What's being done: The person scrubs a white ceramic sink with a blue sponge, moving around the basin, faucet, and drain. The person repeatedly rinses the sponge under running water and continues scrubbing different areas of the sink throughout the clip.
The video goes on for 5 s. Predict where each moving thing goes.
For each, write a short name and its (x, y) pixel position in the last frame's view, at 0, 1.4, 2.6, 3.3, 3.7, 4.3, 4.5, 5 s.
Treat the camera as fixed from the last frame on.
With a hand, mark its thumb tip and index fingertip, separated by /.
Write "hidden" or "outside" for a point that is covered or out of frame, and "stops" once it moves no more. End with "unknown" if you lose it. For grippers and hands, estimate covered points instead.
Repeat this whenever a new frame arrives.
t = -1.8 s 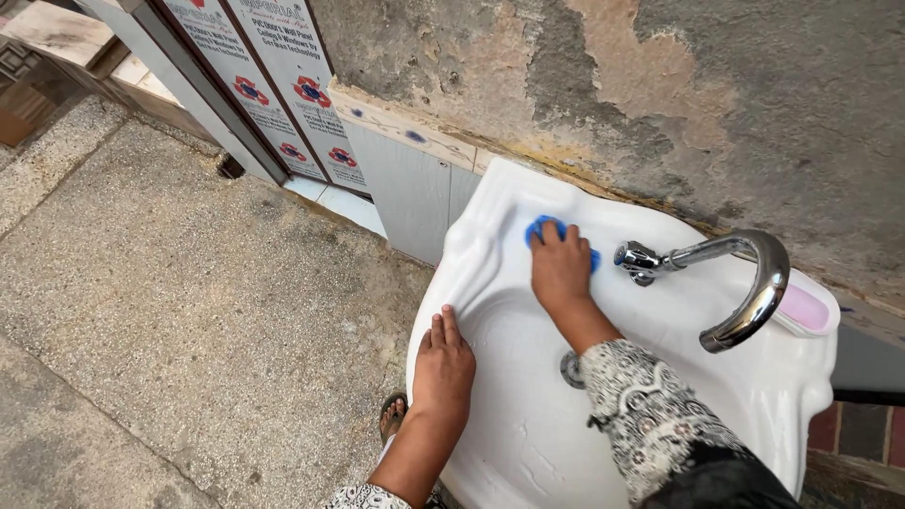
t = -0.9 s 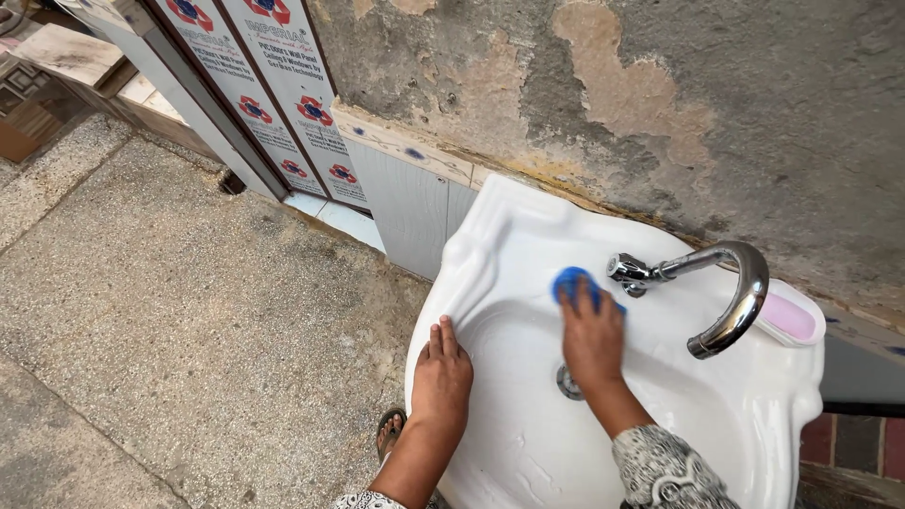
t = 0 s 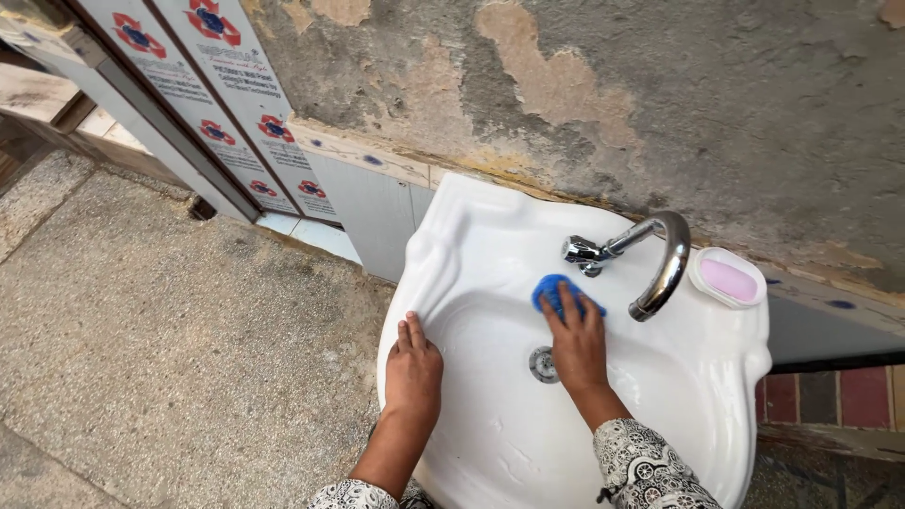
blue sponge: (561, 296) (649, 313) (565, 445) (594, 481) (470, 464) (466, 472) (577, 486) (510, 477)
left hand: (416, 379)/(414, 339) (460, 441)/(465, 427) (450, 444)/(442, 419) (426, 457)/(432, 441) (419, 471)/(428, 449) stops
right hand: (570, 329)/(551, 296) (629, 336)/(642, 306) (573, 450)/(564, 417) (611, 493)/(585, 471) (489, 493)/(462, 453) (486, 500)/(461, 460) (593, 505)/(567, 476) (521, 493)/(494, 464)

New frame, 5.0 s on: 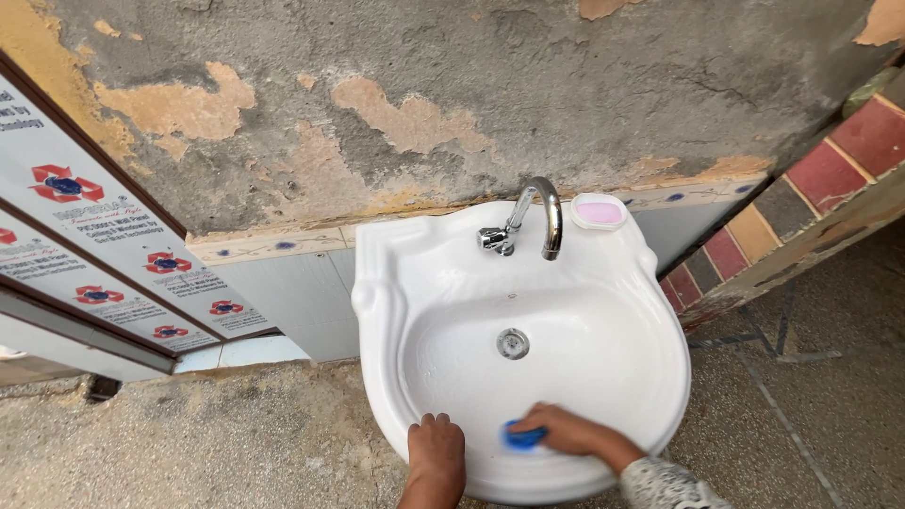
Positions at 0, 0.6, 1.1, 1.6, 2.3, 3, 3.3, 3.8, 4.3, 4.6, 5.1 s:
blue sponge: (523, 436) (489, 433) (472, 410) (592, 386) (574, 391) (549, 401) (525, 437) (504, 431) (510, 409) (563, 408) (506, 434)
right hand: (537, 443)/(507, 433) (511, 445)/(480, 428) (489, 429)/(465, 404) (585, 394)/(576, 375) (577, 404)/(558, 387) (565, 413)/(539, 393) (535, 449)/(511, 435) (526, 446)/(498, 428) (532, 429)/(499, 404) (575, 414)/(547, 404) (526, 442)/(495, 428)

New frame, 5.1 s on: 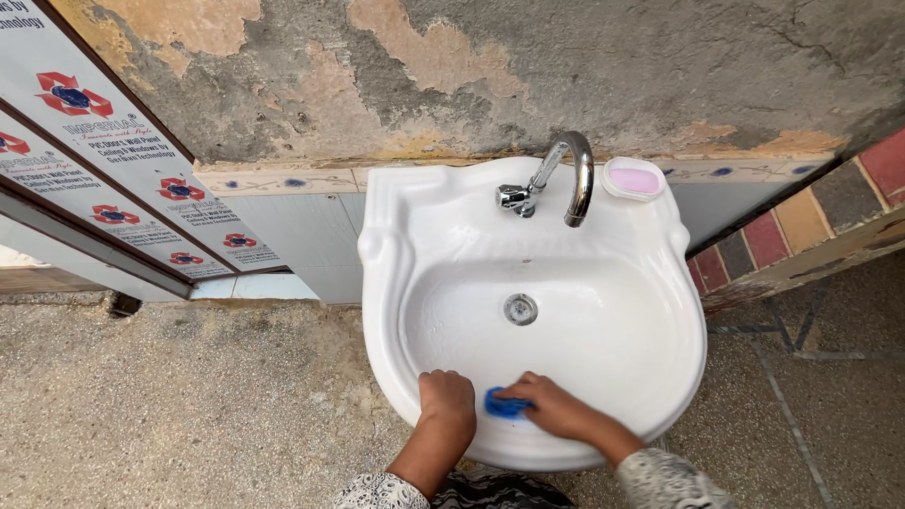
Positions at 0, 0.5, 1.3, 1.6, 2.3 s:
blue sponge: (506, 403) (521, 364) (474, 379) (581, 356) (585, 346)
right hand: (525, 413)/(495, 396) (538, 386)/(514, 356) (494, 400)/(470, 374) (593, 365)/(572, 351) (594, 364)/(568, 346)

